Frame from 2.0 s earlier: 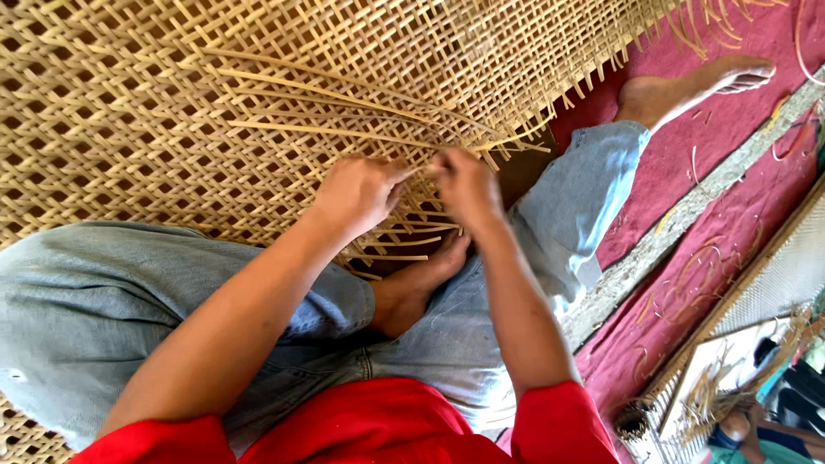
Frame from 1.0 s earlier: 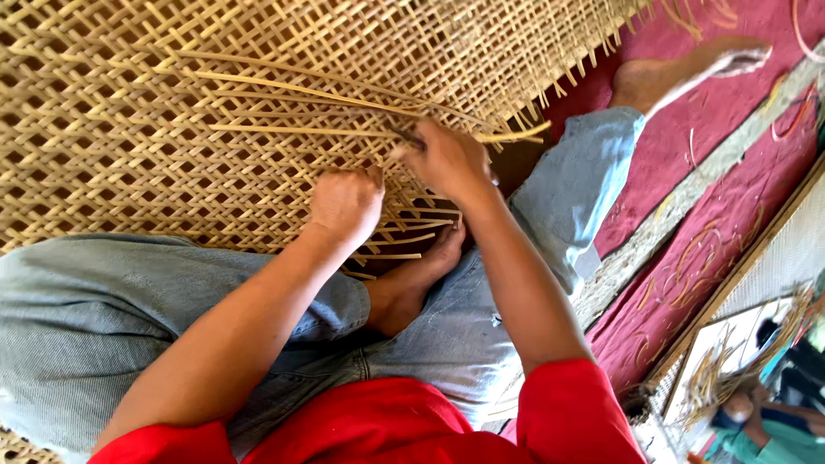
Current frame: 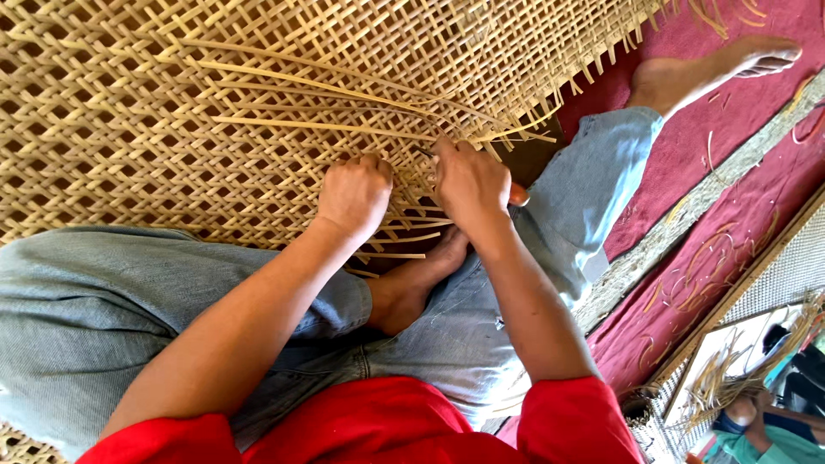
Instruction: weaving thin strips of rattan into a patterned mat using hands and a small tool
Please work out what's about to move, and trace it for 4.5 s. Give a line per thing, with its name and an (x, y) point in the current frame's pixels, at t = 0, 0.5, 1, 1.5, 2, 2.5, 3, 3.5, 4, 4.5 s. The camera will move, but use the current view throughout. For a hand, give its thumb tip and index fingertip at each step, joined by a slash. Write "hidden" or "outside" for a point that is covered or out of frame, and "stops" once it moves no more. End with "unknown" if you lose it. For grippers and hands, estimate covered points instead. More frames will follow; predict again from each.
small weaving tool with orange handle: (474, 175) (481, 179) (527, 172) (551, 216) (457, 151) (477, 166) (498, 170) (463, 168) (554, 161) (514, 187)
thin rattan strip: (394, 168) (429, 162) (454, 149) (454, 171) (411, 171) (415, 175) (415, 179) (432, 171) (441, 164) (403, 180)
left hand: (376, 182)/(380, 181) (388, 172)/(392, 173) (391, 157)/(393, 155) (423, 183)/(437, 156) (410, 185)/(401, 183) (403, 180)/(402, 180) (401, 178)/(402, 178) (433, 160)/(434, 164) (483, 189)/(486, 164) (439, 175)/(438, 171)
right hand: (442, 162)/(443, 165) (445, 167)/(447, 164) (494, 146)/(500, 142) (526, 194)/(522, 195) (431, 163)/(441, 161) (444, 159)/(457, 152) (459, 170)/(465, 178) (444, 160)/(450, 149) (527, 157)/(537, 160) (481, 173)/(490, 184)

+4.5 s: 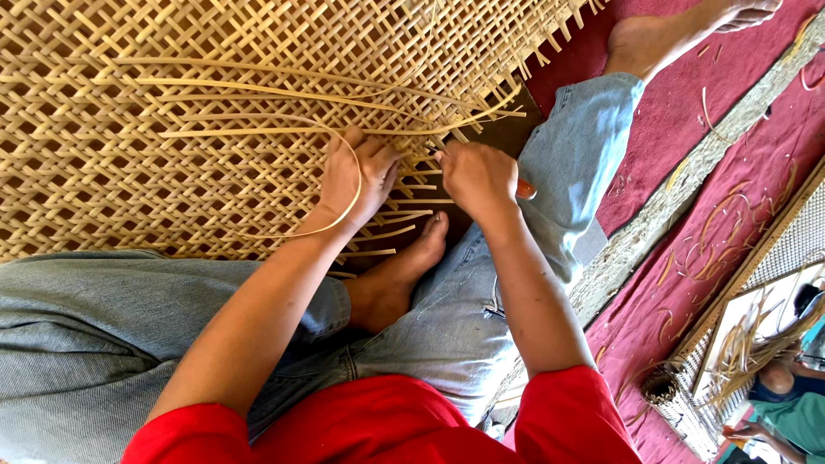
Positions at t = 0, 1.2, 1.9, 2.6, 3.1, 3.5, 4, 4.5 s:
small weaving tool with orange handle: (480, 169) (482, 160) (468, 163) (456, 164) (505, 142) (488, 151) (507, 158) (243, 161)
thin rattan strip: (360, 174) (372, 169) (361, 163) (360, 169) (357, 163) (350, 168) (306, 232) hidden
thin rattan strip: (335, 130) (335, 130) (335, 130) (335, 130) (335, 130) (335, 130) (335, 130) (166, 133)
left hand: (396, 165)/(394, 161) (411, 165)/(410, 166) (394, 163)/(397, 162) (405, 153)/(408, 153) (406, 156)/(396, 150) (408, 166)/(397, 158) (340, 277)/(340, 248) (146, 169)/(148, 129)
right hand: (443, 158)/(456, 169) (446, 153)/(459, 160) (439, 150)/(451, 161) (437, 157)/(439, 147) (491, 139)/(497, 143) (493, 111)/(497, 128) (492, 114)/(491, 121) (221, 165)/(220, 144)

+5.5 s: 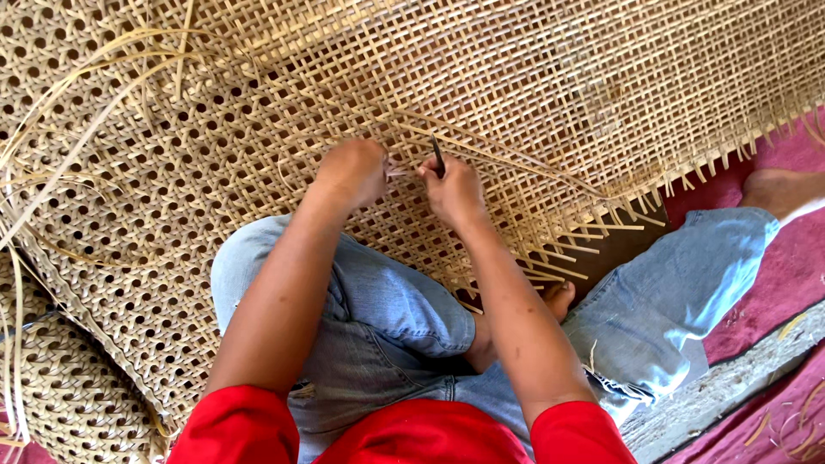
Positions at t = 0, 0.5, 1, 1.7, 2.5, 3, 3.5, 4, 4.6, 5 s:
small weaving tool with orange handle: (440, 162) (428, 155) (470, 179) (454, 183) (449, 165) (485, 195) (482, 194) (478, 188) (623, 251) (686, 257)
thin rattan strip: (400, 171) (394, 166) (398, 167) (398, 139) (417, 177) (410, 174) (420, 175) (439, 181) (497, 194) (545, 212)
left hand: (382, 181)/(378, 181) (378, 173)/(373, 175) (376, 175)/(375, 178) (386, 172)/(384, 175) (410, 181)/(399, 184) (394, 187)/(390, 192) (400, 186)/(398, 193) (401, 176)/(402, 185) (398, 169)/(404, 168) (486, 230)/(488, 203)
right hand: (413, 177)/(416, 177) (406, 172)/(417, 176) (432, 177)/(442, 187) (428, 176)/(442, 185) (428, 183)/(435, 184) (449, 179)/(462, 190) (456, 183)/(461, 191) (450, 177)/(462, 179) (647, 222)/(650, 235) (722, 227)/(705, 233)

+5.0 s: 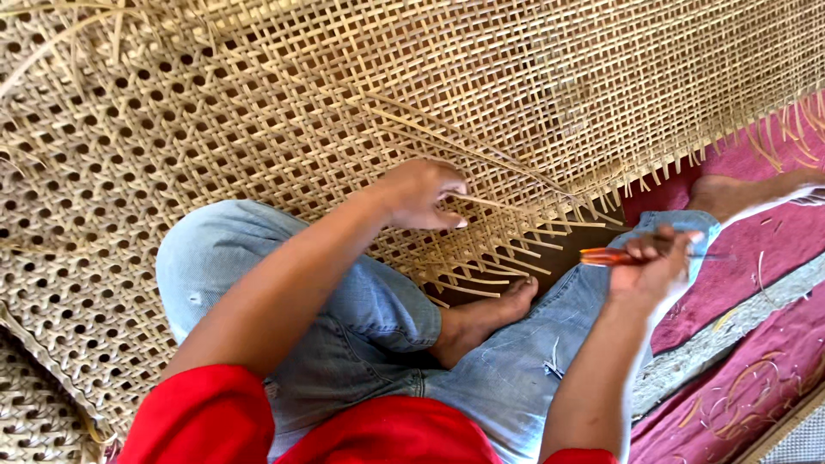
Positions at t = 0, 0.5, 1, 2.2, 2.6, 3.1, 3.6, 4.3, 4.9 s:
small weaving tool with orange handle: (644, 256) (453, 180) (459, 169) (461, 179) (639, 253) (637, 236) (467, 176) (505, 199) (478, 199)
thin rattan strip: (516, 209) (417, 184) (405, 170) (433, 170) (518, 191) (515, 189) (431, 182) (439, 167) (448, 164)
left hand: (459, 225)/(461, 197) (400, 191)/(390, 197) (376, 192)/(376, 199) (412, 186)/(405, 188) (430, 180)/(440, 169) (462, 207)/(438, 204) (412, 189)/(407, 198) (418, 192)/(417, 200) (429, 188)/(425, 199)
right hand: (678, 230)/(663, 235) (428, 185)/(428, 187) (415, 172)/(439, 177) (440, 174)/(454, 175) (640, 230)/(637, 231) (607, 206)/(611, 198) (438, 186)/(456, 190) (464, 189)/(474, 201) (468, 189)/(471, 188)

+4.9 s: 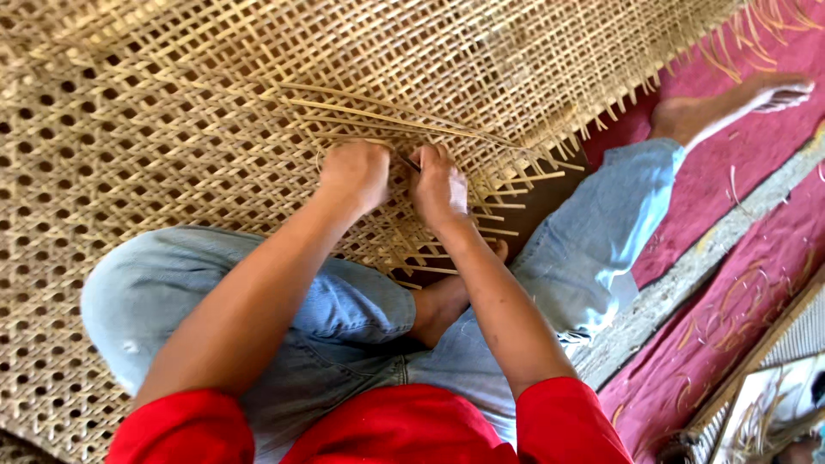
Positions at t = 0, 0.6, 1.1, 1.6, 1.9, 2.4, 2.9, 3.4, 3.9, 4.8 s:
small weaving tool with orange handle: (425, 174) (602, 190) (438, 156) (475, 174) (479, 177) (497, 173) (459, 193) (438, 165) (482, 176) (496, 175)
thin rattan strip: (384, 144) (472, 172) (398, 169) (394, 172) (409, 167) (446, 162) (416, 182) (402, 170) (400, 173) (444, 166)
left hand: (370, 174)/(370, 185) (434, 196)/(434, 176) (384, 190)/(378, 193) (392, 193)/(383, 195) (396, 183)/(396, 189) (416, 175)/(416, 163) (398, 190)/(383, 188) (391, 186)/(381, 182) (400, 198)/(394, 202) (408, 177)/(414, 162)
right hand: (413, 166)/(415, 165) (572, 168)/(574, 172) (414, 171)/(426, 171) (433, 167)/(444, 167) (435, 165)/(446, 173) (476, 165)/(478, 164) (434, 183)/(436, 178) (418, 171)/(425, 172) (432, 170)/(446, 171) (472, 174)/(480, 173)

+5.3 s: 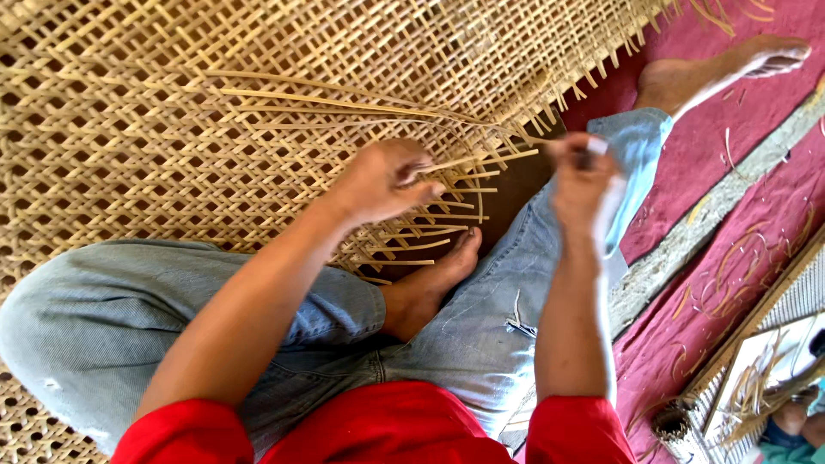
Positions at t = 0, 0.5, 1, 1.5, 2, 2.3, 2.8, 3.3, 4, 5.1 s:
small weaving tool with orange handle: (584, 161) (441, 150) (473, 162) (455, 160) (599, 168) (532, 155) (461, 151) (497, 162) (497, 160) (489, 155)
thin rattan strip: (474, 160) (384, 169) (386, 169) (405, 159) (488, 152) (466, 159) (409, 165) (418, 165) (458, 151) (438, 163)
left hand: (429, 188)/(427, 170) (382, 194)/(369, 199) (382, 191)/(372, 193) (390, 177)/(387, 186) (407, 166)/(414, 151) (442, 185)/(441, 164) (394, 187)/(395, 186) (398, 180)/(401, 186) (420, 170)/(431, 151) (434, 175)/(425, 182)
right hand: (543, 146)/(556, 149) (397, 166)/(421, 165) (425, 160)/(434, 157) (424, 160)/(438, 150) (571, 152)/(572, 157) (499, 146)/(507, 146) (419, 164)/(440, 161) (447, 157)/(459, 153) (472, 150)/(479, 147) (453, 155)/(472, 157)

